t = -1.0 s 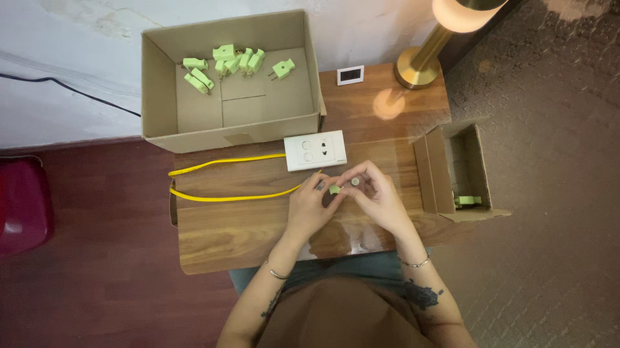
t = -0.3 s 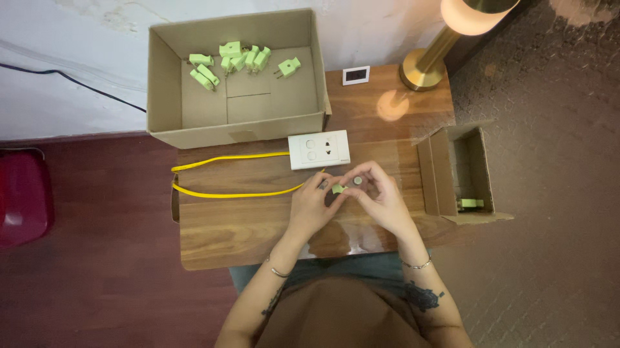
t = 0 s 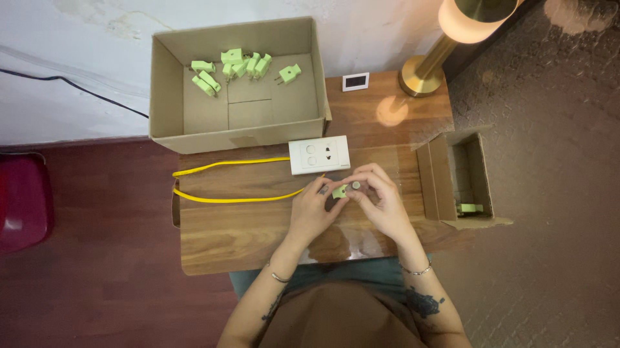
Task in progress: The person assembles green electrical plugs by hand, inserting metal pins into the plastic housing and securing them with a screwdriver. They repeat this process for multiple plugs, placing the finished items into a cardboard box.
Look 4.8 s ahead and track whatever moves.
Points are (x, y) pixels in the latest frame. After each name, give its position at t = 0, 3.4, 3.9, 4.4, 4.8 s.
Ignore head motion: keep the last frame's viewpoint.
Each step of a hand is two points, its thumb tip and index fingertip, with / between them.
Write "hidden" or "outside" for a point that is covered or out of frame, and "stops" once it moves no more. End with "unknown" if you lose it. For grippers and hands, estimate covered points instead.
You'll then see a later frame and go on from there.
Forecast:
clear-handled screwdriver: (353, 187) (374, 169) stops

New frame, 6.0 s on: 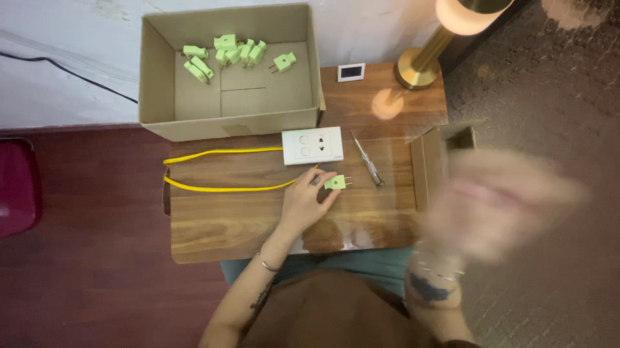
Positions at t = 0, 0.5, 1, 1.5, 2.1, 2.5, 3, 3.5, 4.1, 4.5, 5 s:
green plug cover: (335, 182) (336, 182) (335, 182) (334, 191) (334, 191) (334, 191) (334, 192) (342, 183) (345, 172) stops
left hand: (335, 191)/(332, 176) (333, 193)/(332, 173) (331, 191)/(329, 176) (329, 201)/(329, 185) stops
right hand: (414, 144)/(413, 142) (348, 180)/(343, 172) (348, 178)/(345, 170) (348, 180)/(344, 173) (337, 200)/(336, 183) (338, 200)/(335, 184) (338, 199)/(336, 184) (344, 191)/(345, 176) (349, 180)/(348, 169) (349, 178)/(343, 166) (346, 180)/(340, 174)

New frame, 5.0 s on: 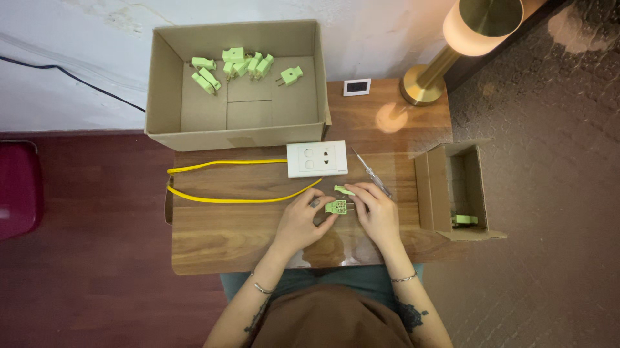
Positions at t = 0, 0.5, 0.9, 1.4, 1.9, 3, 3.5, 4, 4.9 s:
right hand: (349, 195)/(343, 189) (352, 193)/(347, 187) (354, 194)/(347, 187) (354, 204)/(350, 202) (352, 205)/(350, 204) (356, 203)/(356, 200) (348, 212)/(348, 209) (351, 211)/(349, 209) (354, 204)/(354, 201)

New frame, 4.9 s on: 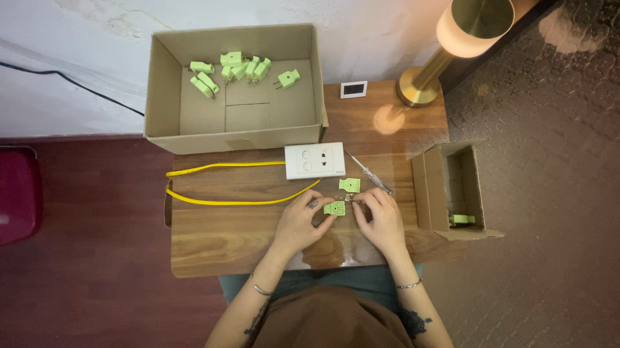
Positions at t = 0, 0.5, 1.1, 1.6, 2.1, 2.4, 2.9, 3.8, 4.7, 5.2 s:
left hand: (330, 218)/(330, 203) (331, 219)/(331, 202) (309, 193)/(311, 187) (317, 210)/(321, 210) stops
right hand: (352, 204)/(352, 201) (341, 216)/(343, 203) (340, 215)/(341, 201) (340, 214)/(341, 201) (341, 214)/(341, 201) (340, 214)/(341, 201) (341, 214)/(341, 201) (340, 215)/(341, 201) (341, 216)/(341, 201) (354, 201)/(352, 198)

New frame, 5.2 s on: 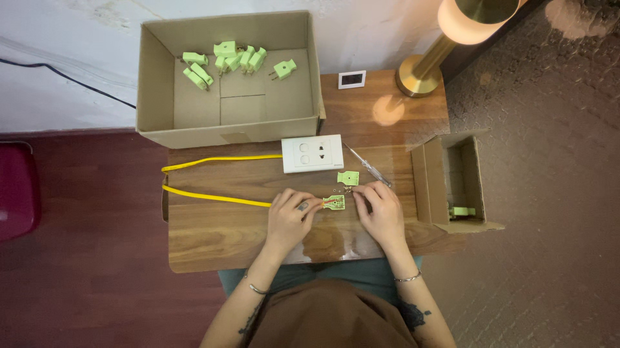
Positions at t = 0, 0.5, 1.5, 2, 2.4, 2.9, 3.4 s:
metal plug pin: (349, 191) (348, 194) (344, 205) stops
right hand: (353, 194)/(351, 191) (352, 197)/(351, 194) (346, 205)/(344, 205) (347, 208)/(344, 209) (351, 199)/(347, 196) (351, 195)/(348, 193) (353, 194)/(351, 193)

